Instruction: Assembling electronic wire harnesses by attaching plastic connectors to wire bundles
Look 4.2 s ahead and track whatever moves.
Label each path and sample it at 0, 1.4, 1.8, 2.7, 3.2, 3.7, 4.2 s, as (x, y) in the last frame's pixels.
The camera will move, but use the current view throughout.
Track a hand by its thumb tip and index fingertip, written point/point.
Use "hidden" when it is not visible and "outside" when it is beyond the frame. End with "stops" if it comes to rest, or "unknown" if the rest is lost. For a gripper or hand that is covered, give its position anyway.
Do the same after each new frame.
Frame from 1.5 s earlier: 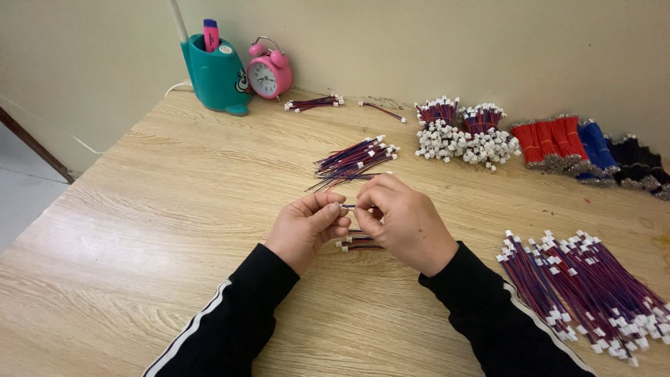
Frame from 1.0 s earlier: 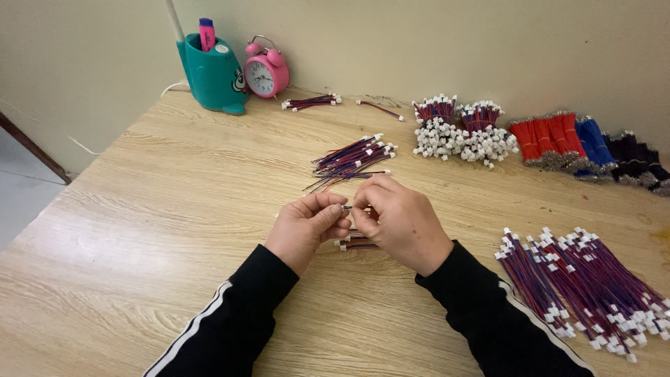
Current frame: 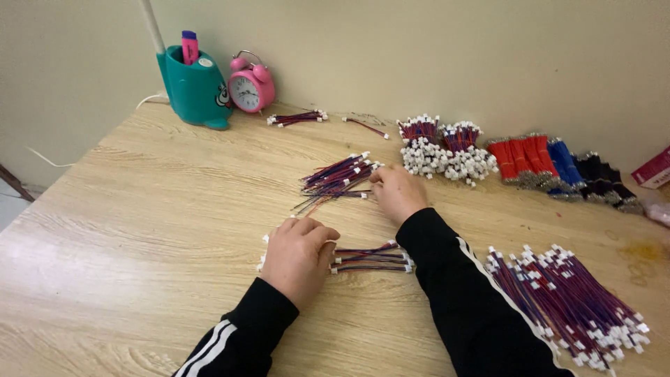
red and blue wire harness: hidden (337, 223) (340, 223) (352, 219) (353, 231) (355, 233) (365, 225)
left hand: (331, 245)/(335, 238) (344, 229)/(339, 199) (332, 226)/(335, 224) (335, 221)/(340, 204) (343, 228)/(355, 228) (345, 236)/(352, 234) (333, 233)/(334, 235)
right hand: (373, 188)/(371, 183) (353, 221)/(339, 207) (359, 229)/(341, 214) (375, 220)/(365, 194) (372, 230)/(361, 204) (365, 236)/(354, 210) (401, 209)/(390, 188)

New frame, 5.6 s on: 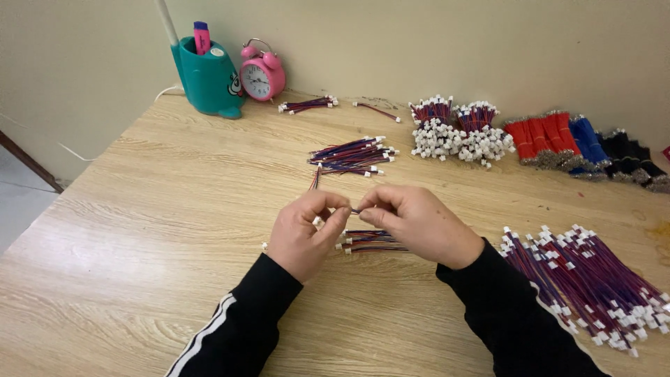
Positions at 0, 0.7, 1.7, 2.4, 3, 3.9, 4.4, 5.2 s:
left hand: (347, 210)/(348, 209) (325, 221)/(318, 212) (339, 201)/(348, 203) (341, 201)/(348, 204) (339, 202)/(346, 206) (343, 203)/(348, 207) (343, 202)/(347, 207) (334, 201)/(334, 195)

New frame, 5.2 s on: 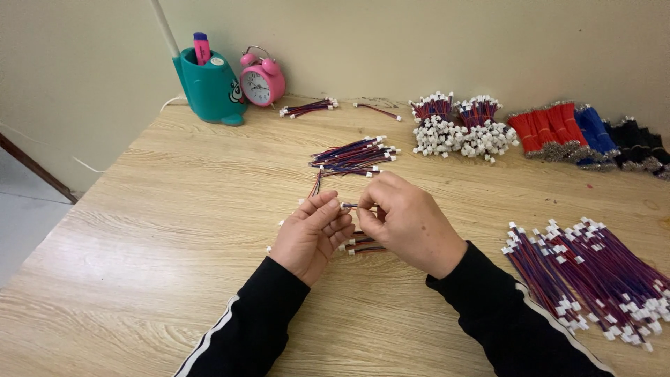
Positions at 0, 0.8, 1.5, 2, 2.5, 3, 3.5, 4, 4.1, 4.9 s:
red and blue wire harness: (354, 206) (353, 205) (352, 209) (371, 229) hidden hidden hidden hidden hidden hidden
red and blue wire harness: (317, 184) (317, 184) (317, 184) (317, 184) (311, 185) (324, 182) (359, 207) (360, 210) (361, 212) (367, 210)
small white plastic connector: (341, 206) (341, 205) (343, 208) (350, 226) hidden hidden hidden hidden hidden hidden
left hand: (336, 203)/(335, 197) (334, 202)/(335, 196) (339, 206)/(337, 199) (312, 203)/(312, 189) (300, 200)/(298, 182) (308, 193)/(306, 169) (357, 213)/(363, 209) (354, 216)/(362, 215) (355, 217)/(362, 217) (349, 215)/(351, 218)
right hand: (361, 211)/(369, 215) (362, 210)/(367, 215) (358, 210)/(363, 217) (361, 213)/(365, 210) (325, 178)/(321, 175) (354, 176)/(357, 175) (362, 204)/(356, 200) (369, 198)/(360, 194) (368, 197)/(359, 192) (381, 194)/(379, 184)

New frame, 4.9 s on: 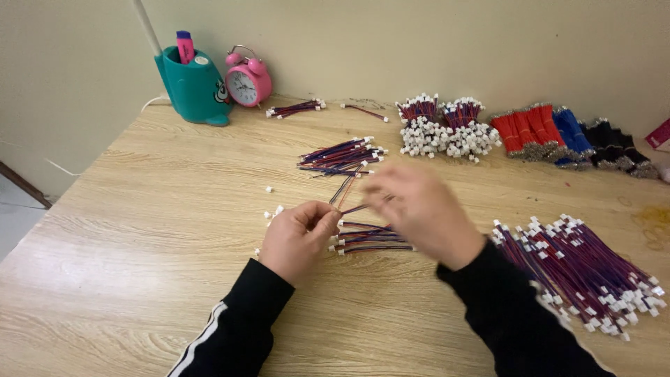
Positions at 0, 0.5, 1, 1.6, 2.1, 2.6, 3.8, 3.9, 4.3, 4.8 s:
red and blue wire harness: (356, 208) (351, 207) (347, 207) (348, 209) (346, 215) (343, 216) (348, 214) (348, 214) (343, 210) (340, 210)
left hand: (337, 215)/(340, 217) (329, 207)/(333, 204) (337, 209)/(339, 211) (325, 208)/(328, 208) (323, 235)/(321, 229) (326, 203)/(332, 198) (334, 208)/(340, 206) (335, 208)/(341, 207) (331, 207)/(337, 206) (325, 206)/(327, 200)
right hand: (370, 192)/(367, 182) (361, 206)/(359, 212) (357, 207)/(356, 214) (349, 212)/(350, 213) (349, 215)/(349, 220) (347, 218)/(349, 222) (353, 214)/(356, 217) (352, 214)/(355, 218) (347, 211)/(345, 212) (343, 217)/(341, 218)

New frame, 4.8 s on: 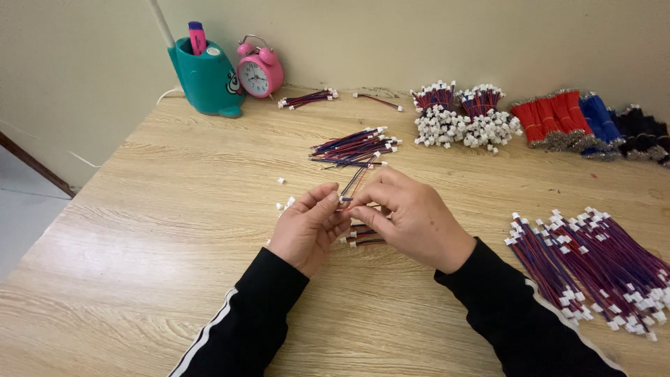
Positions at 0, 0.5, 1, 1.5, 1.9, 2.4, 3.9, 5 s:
red and blue wire harness: (351, 201) (356, 201) (355, 203) (369, 214) (384, 219) (384, 218) hidden hidden
red and blue wire harness: (357, 178) (357, 178) (357, 178) (357, 178) (357, 178) hidden (381, 163) (367, 196)
small white plastic connector: (340, 199) (343, 201) (345, 203) (349, 208) (353, 211) (357, 216) hidden hidden
left hand: (335, 197)/(338, 191) (337, 200)/(337, 188) (340, 202)/(338, 189) (349, 207)/(345, 194) (356, 219)/(357, 215) (351, 216)/(353, 210) (352, 200)/(348, 177) (342, 202)/(347, 203)
right hand: (353, 208)/(352, 208) (363, 206)/(369, 211) (362, 205)/(369, 211) (372, 202)/(372, 197) (382, 152)/(375, 149) (381, 158)/(378, 160) (411, 159)/(408, 144) (389, 185)/(383, 166)

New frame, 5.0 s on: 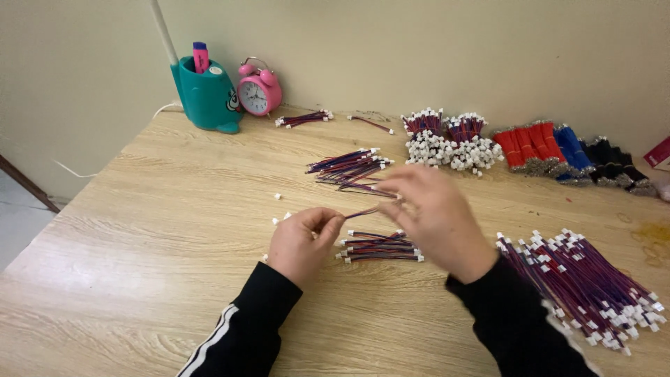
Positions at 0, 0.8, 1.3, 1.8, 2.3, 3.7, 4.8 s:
red and blue wire harness: (362, 213) (358, 218) (356, 216) (363, 215) (359, 218) (358, 227) (356, 228)
small white plastic connector: (277, 196) (277, 196) (277, 196) hidden hidden (348, 226) (349, 227)
left hand: (338, 219)/(342, 219) (348, 220)/(348, 217) (344, 218)/(347, 220) (305, 195)/(306, 186) (279, 196)/(277, 193) (341, 226)/(348, 222) (347, 227)/(350, 223)
right hand: (384, 202)/(378, 185) (371, 217)/(370, 223) (369, 214)/(362, 214) (370, 219)/(364, 222) (367, 222)/(364, 227) (367, 230)/(374, 233) (361, 228)/(366, 234)

